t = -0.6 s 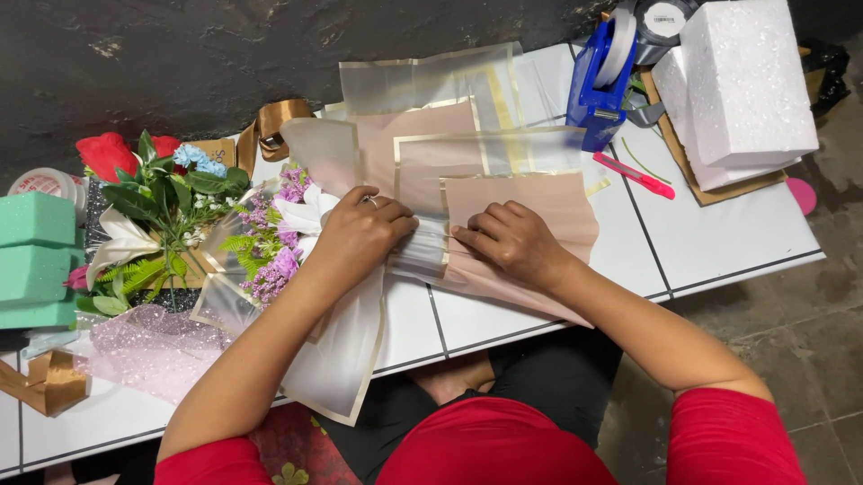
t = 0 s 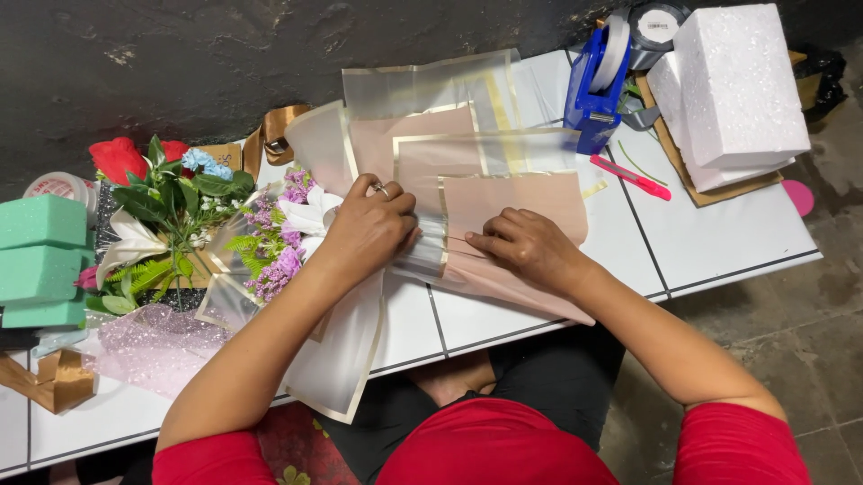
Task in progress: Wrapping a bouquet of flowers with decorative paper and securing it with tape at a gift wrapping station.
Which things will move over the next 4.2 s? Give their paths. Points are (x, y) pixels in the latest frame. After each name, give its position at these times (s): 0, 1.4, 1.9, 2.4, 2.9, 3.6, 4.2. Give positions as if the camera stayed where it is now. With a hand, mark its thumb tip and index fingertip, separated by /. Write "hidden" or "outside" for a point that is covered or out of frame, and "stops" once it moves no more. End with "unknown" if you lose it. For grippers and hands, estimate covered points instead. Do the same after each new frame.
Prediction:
strip of clear tape: hidden hidden hidden hidden hidden (604, 103) (569, 151)
right hand: (480, 245)/(473, 239) (555, 258)/(567, 251) (444, 241)/(449, 235) (459, 243)/(457, 241) (513, 195)/(510, 192) (614, 100)/(610, 108) (578, 147)/(571, 142)

